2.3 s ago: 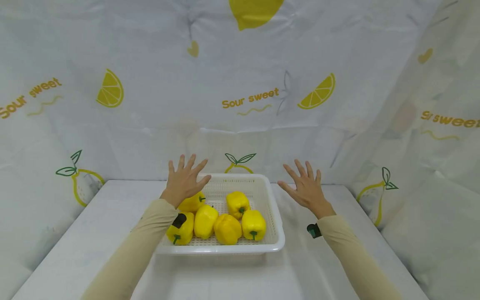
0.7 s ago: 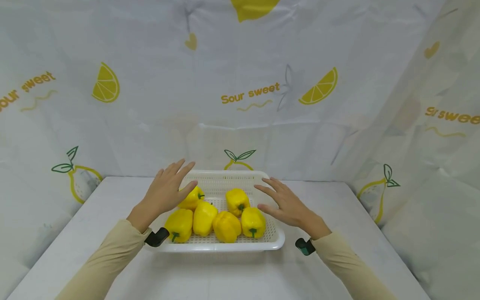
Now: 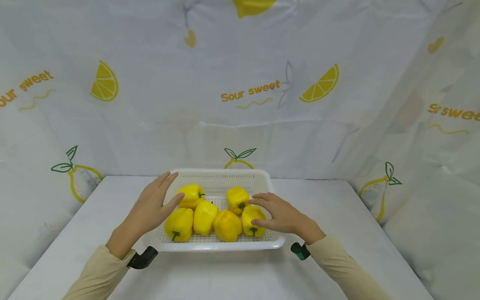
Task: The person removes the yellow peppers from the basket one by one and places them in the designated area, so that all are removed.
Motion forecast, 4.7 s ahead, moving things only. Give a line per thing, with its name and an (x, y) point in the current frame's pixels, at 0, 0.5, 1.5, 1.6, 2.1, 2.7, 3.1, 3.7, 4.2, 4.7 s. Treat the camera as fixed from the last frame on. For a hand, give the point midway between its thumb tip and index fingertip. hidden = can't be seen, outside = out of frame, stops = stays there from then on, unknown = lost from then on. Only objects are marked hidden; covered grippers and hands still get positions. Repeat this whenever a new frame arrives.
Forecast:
left hand: (184, 186) (177, 194) (171, 210) (171, 211) (171, 212) stops
right hand: (255, 213) (253, 218) (255, 225) (255, 225) (256, 226) (255, 226) (256, 227) (257, 227) (256, 224) (252, 219)

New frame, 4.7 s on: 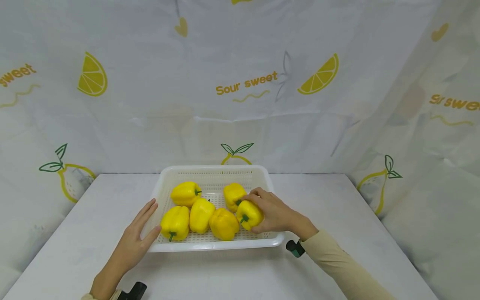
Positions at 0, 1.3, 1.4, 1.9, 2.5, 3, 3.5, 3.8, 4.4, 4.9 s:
yellow bell pepper: (250, 215) (249, 215) (249, 215) (249, 214) (249, 213) (250, 213) (252, 210) (252, 208) (261, 199) (264, 193)

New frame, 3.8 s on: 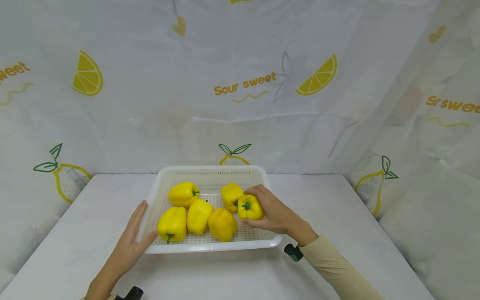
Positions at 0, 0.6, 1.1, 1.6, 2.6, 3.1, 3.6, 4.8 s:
yellow bell pepper: (251, 208) (260, 200) (263, 194) (266, 189) (278, 179) (280, 178) stops
right hand: (249, 210) (258, 202) (264, 196) (269, 190) (282, 177) (285, 175) (287, 174) (290, 176)

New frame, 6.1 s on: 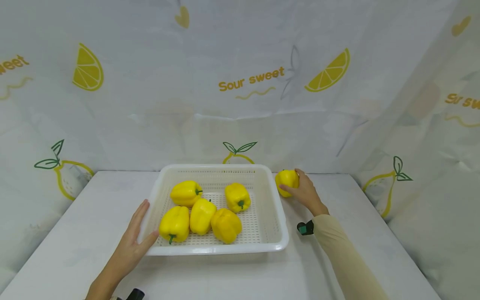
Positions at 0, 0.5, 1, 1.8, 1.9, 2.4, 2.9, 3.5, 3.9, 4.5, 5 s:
right hand: (295, 177) (294, 177) (294, 177) (296, 178) (296, 177) (291, 175) (285, 174) (275, 177) (266, 181) (254, 190) (249, 198)

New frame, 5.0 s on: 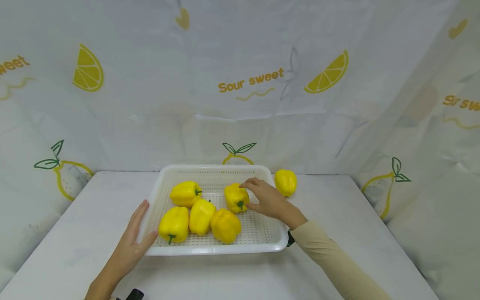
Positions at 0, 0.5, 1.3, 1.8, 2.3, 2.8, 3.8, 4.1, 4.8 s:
yellow bell pepper: (237, 198) (237, 198) (242, 198) (243, 203) (246, 205) (246, 205) (245, 195) (246, 191) (254, 182)
right hand: (248, 199) (247, 202) (250, 203) (247, 206) (246, 207) (246, 206) (247, 195) (248, 190) (258, 181)

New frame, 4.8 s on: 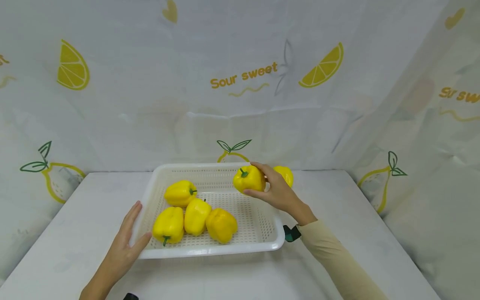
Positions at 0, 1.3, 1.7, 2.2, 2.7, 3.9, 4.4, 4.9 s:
yellow bell pepper: (249, 180) (275, 169) (282, 168) (289, 167) (296, 167) (307, 170) (307, 175) (305, 179)
right hand: (253, 179) (280, 167) (285, 166) (296, 165) (304, 165) (314, 168) (314, 171) (311, 175)

